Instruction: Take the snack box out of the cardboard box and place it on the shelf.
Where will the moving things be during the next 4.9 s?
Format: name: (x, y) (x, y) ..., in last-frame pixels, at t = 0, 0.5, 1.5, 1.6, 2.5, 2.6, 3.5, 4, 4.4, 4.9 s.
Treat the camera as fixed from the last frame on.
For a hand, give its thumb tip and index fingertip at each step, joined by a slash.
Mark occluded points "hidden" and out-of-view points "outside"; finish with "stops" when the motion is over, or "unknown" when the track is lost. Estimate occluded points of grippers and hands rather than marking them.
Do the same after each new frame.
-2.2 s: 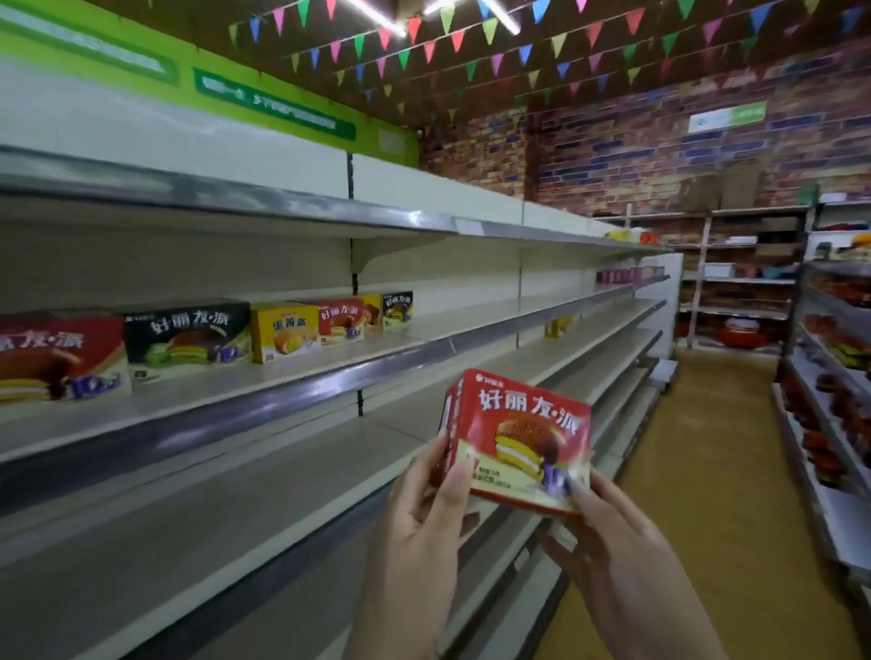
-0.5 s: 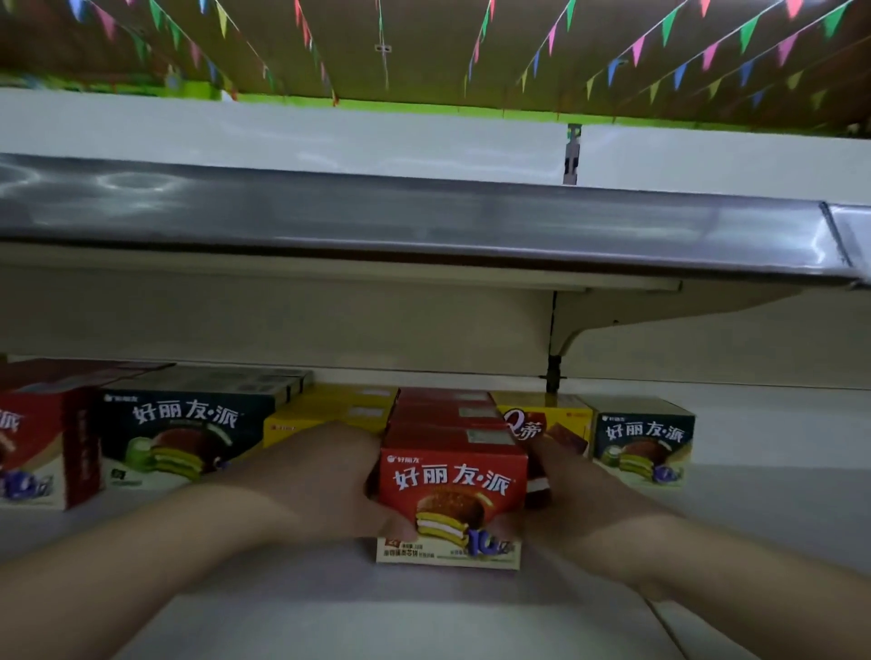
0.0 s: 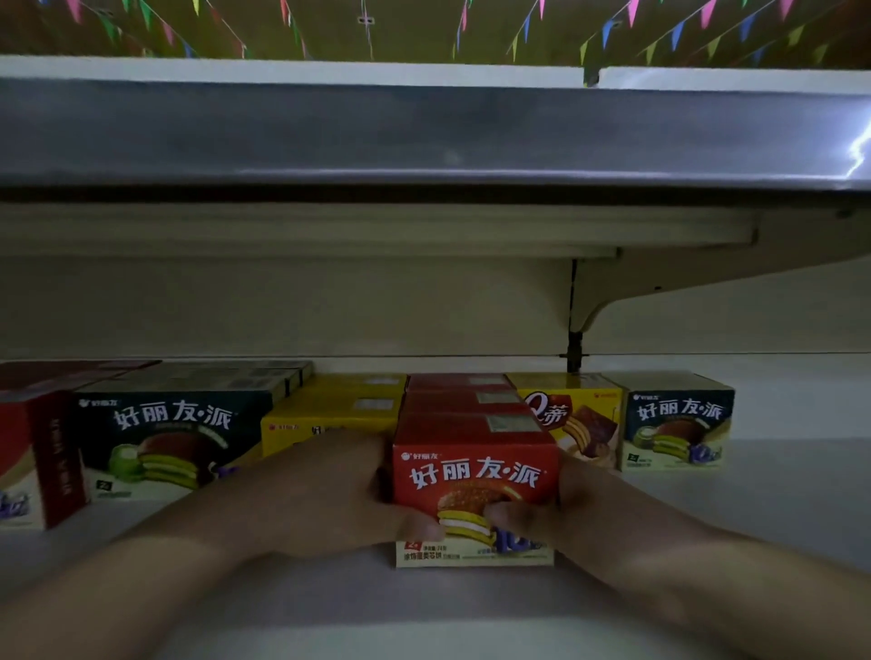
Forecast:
small red Choco Pie box: (476, 499) (471, 496) outside outside hidden hidden hidden hidden hidden hidden

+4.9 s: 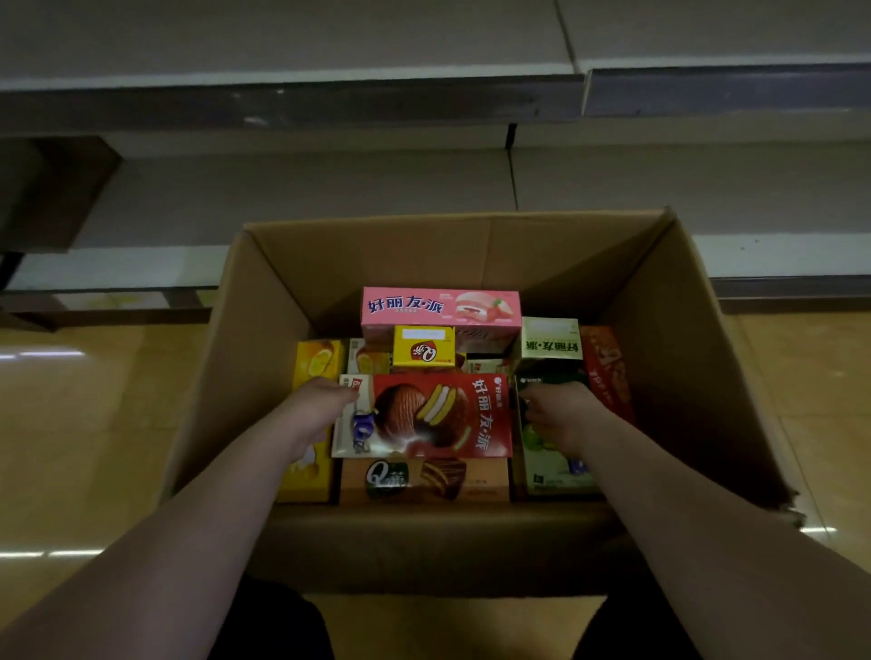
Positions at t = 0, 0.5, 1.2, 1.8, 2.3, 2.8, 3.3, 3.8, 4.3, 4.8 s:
long red Choco Pie box: (423, 416) (423, 416) (423, 416) (425, 414) (435, 404) (428, 398) (448, 253) (453, 287) (290, 220) (292, 259)
small yellow Q cake box: (423, 347) (423, 347) (423, 347) (423, 347) (423, 347) (423, 347) (423, 347) (423, 347) (423, 347) (419, 365)
left hand: (355, 387)/(346, 387) (357, 386)/(349, 392) (364, 413)/(349, 412) (376, 400)/(364, 408) (387, 406)/(366, 390) (373, 368)/(375, 384) (386, 323)/(371, 293) (396, 382)/(384, 325) (315, 304)/(262, 275) (304, 317)/(266, 304)
right hand: (514, 394)/(517, 396) (494, 410)/(494, 414) (481, 413)/(483, 414) (475, 402)/(485, 408) (480, 390)/(486, 398) (481, 367)/(488, 387) (531, 240)/(501, 248) (465, 268)/(478, 232) (414, 361)/(422, 295) (436, 387)/(416, 328)

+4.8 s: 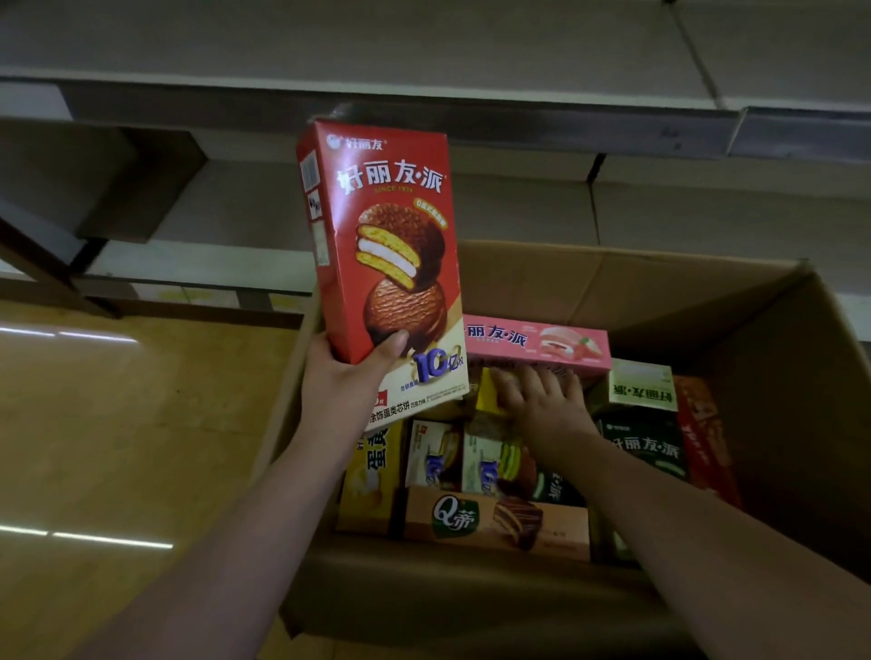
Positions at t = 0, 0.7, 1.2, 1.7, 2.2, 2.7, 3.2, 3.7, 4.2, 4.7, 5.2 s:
long red Choco Pie box: (391, 272) (462, 289) (487, 317) (482, 317) (573, 182) hidden hidden hidden hidden hidden hidden
small yellow Q cake box: (501, 397) (683, 286) (612, 337) (616, 320) outside hidden hidden hidden hidden hidden hidden
left hand: (413, 336)/(369, 318) (464, 344)/(458, 347) (491, 372)/(465, 355) (494, 385)/(465, 366) unknown
right hand: (517, 423)/(500, 357) (744, 254)/(690, 268) (631, 280)/(598, 310) (610, 307)/(602, 307) outside unknown

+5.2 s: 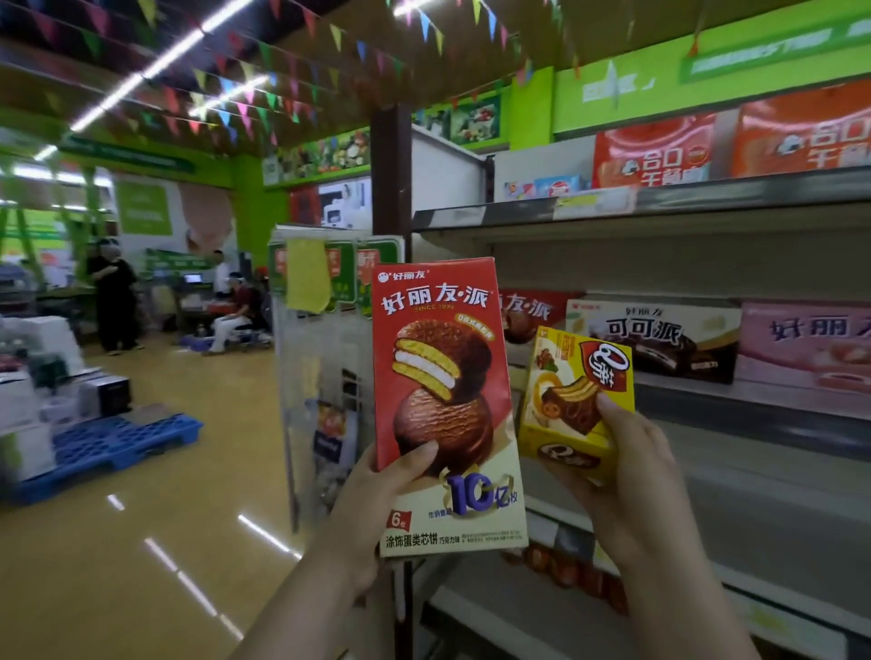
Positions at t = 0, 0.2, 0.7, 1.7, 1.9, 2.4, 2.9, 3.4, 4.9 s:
long red Choco Pie box: (446, 408) (484, 384) (460, 360) (429, 326) (415, 324) (419, 330) (415, 348) (439, 338) (484, 322)
small yellow Q cake box: (578, 403) (614, 344) (639, 358) (536, 337) (506, 331) stops
left hand: (452, 462)/(442, 440) (480, 426)/(468, 409) (452, 392)/(464, 386) (395, 332)/(424, 331) (385, 325)/(406, 316) (394, 331)/(365, 279) (429, 352)/(437, 287) (405, 345)/(423, 342) (533, 315)/(519, 282)
right hand: (595, 395)/(595, 396) (646, 341)/(675, 330) (656, 347)/(702, 346) (451, 387)/(454, 349) (493, 323)/(567, 303) (479, 299)/(514, 281) (422, 335)/(415, 271) (541, 363)/(548, 376) (552, 355)/(551, 344)

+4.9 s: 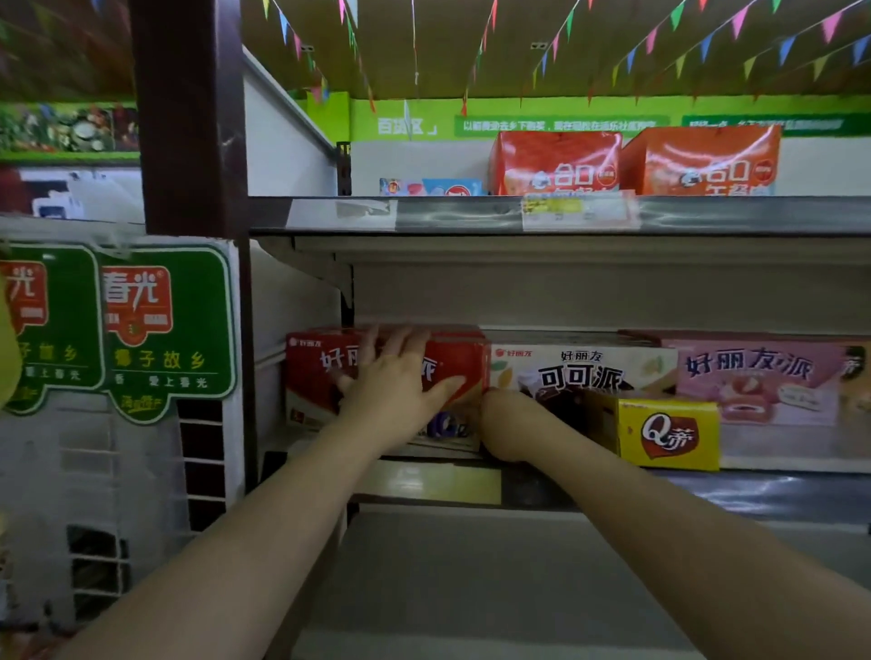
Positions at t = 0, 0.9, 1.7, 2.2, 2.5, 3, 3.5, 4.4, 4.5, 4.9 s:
small yellow Q cake box: (656, 431) (656, 431) (659, 433) (524, 471) (481, 576) hidden hidden hidden hidden hidden
left hand: (461, 372)/(425, 321) (433, 401)/(432, 331) (630, 383)/(607, 403) (490, 521)/(481, 456) (417, 647)/(421, 546) unknown
right hand: (487, 427)/(471, 406) (470, 399)/(480, 398) (654, 389)/(683, 397) (548, 555)/(575, 464) outside/(559, 574) unknown

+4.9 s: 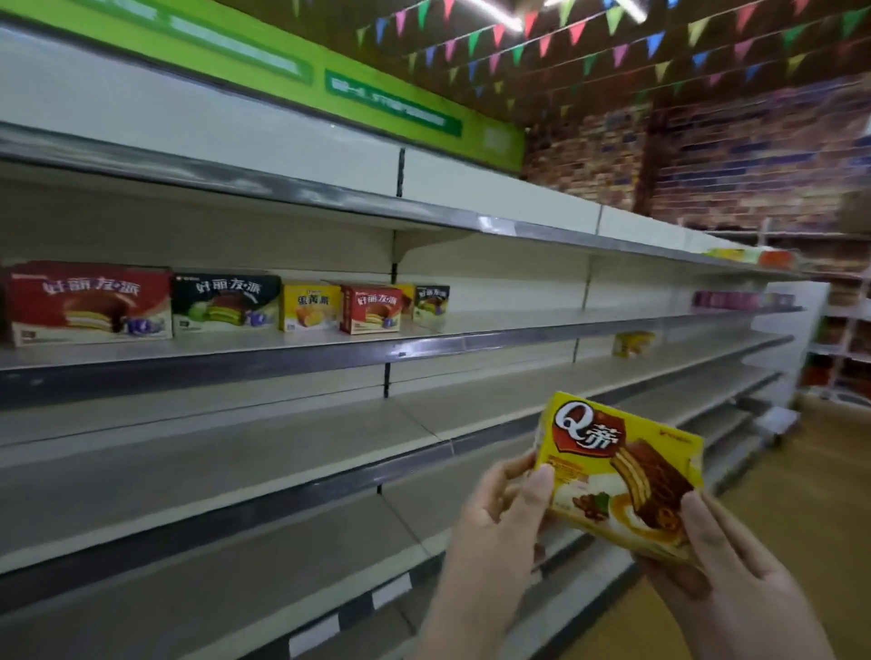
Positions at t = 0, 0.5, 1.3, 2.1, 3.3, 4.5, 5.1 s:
small yellow Q cake box: (621, 475) (506, 330) (436, 312) (410, 300) (441, 298) hidden hidden
left hand: (547, 461)/(549, 456) (479, 326)/(487, 336) (423, 314)/(415, 320) (435, 324)/(422, 328) (463, 326)/(459, 333) unknown
right hand: (685, 495)/(665, 491) (522, 335)/(519, 334) (449, 320)/(443, 303) (417, 312)/(426, 317) (482, 326)/(475, 321) unknown

